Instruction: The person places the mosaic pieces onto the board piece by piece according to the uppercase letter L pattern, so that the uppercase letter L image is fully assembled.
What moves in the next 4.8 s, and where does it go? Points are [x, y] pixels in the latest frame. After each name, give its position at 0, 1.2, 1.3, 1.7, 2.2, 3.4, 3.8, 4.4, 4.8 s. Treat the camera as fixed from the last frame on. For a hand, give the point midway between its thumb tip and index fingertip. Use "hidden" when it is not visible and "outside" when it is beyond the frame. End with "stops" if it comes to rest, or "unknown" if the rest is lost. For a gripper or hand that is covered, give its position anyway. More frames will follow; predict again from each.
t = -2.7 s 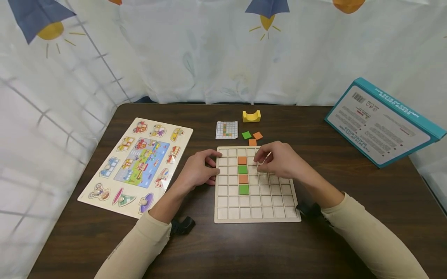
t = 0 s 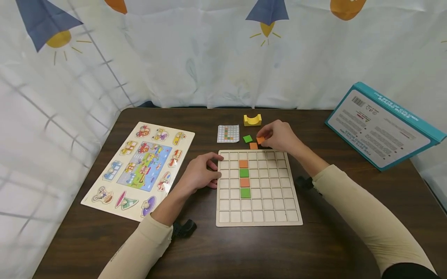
orange square mosaic tile: [261, 140] [258, 156] [258, 159] [257, 168] [255, 179] [246, 201] stops
right hand: [254, 141] [252, 158] [252, 161] [250, 171] [248, 182] [240, 205] stops

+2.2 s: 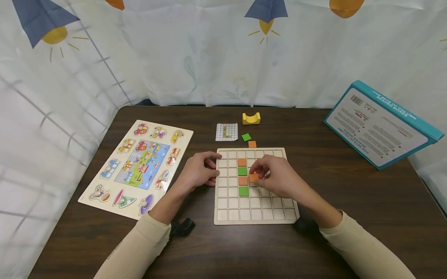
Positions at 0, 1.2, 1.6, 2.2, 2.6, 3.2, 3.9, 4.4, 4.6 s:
orange square mosaic tile: [254, 177] [244, 199] [245, 202] stops
right hand: [247, 181] [238, 204] [240, 206] [239, 206] [238, 206] [239, 204] [251, 166] [250, 143] [247, 138]

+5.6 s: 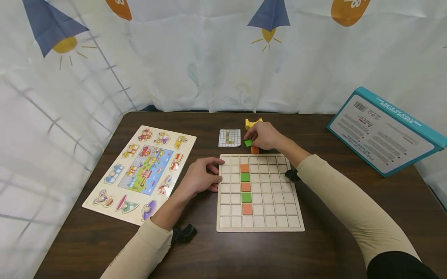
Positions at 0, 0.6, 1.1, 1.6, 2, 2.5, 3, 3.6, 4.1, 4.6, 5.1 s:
green square mosaic tile: [249, 143] [249, 143] [248, 144] [248, 143] [249, 140] [250, 143] [253, 149] [254, 165] [257, 181] [259, 192] [260, 204]
right hand: [242, 143] [243, 142] [242, 144] [241, 145] [242, 142] [243, 145] [245, 151] [248, 168] [250, 184] [252, 196] [253, 208]

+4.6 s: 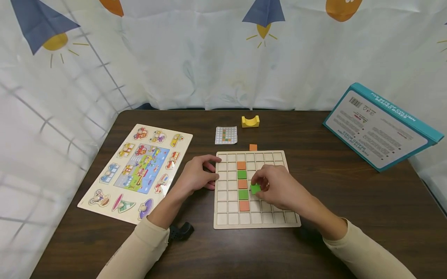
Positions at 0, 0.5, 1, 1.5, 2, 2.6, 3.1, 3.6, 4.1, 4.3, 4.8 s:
green square mosaic tile: [256, 189] [257, 201] [256, 205] stops
right hand: [249, 193] [250, 205] [250, 209] [249, 209] [248, 207] [252, 186] [250, 153] [247, 148] stops

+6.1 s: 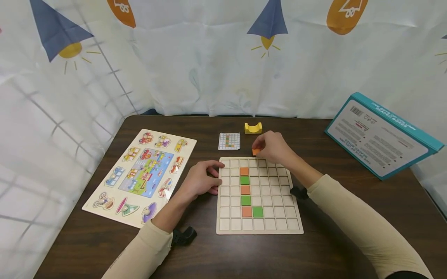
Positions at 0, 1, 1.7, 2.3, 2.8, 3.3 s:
orange square mosaic tile: [256, 152] [263, 170] [270, 190] [270, 205] [269, 209] [269, 211]
right hand: [249, 153] [256, 171] [263, 193] [262, 209] [262, 213] [263, 214]

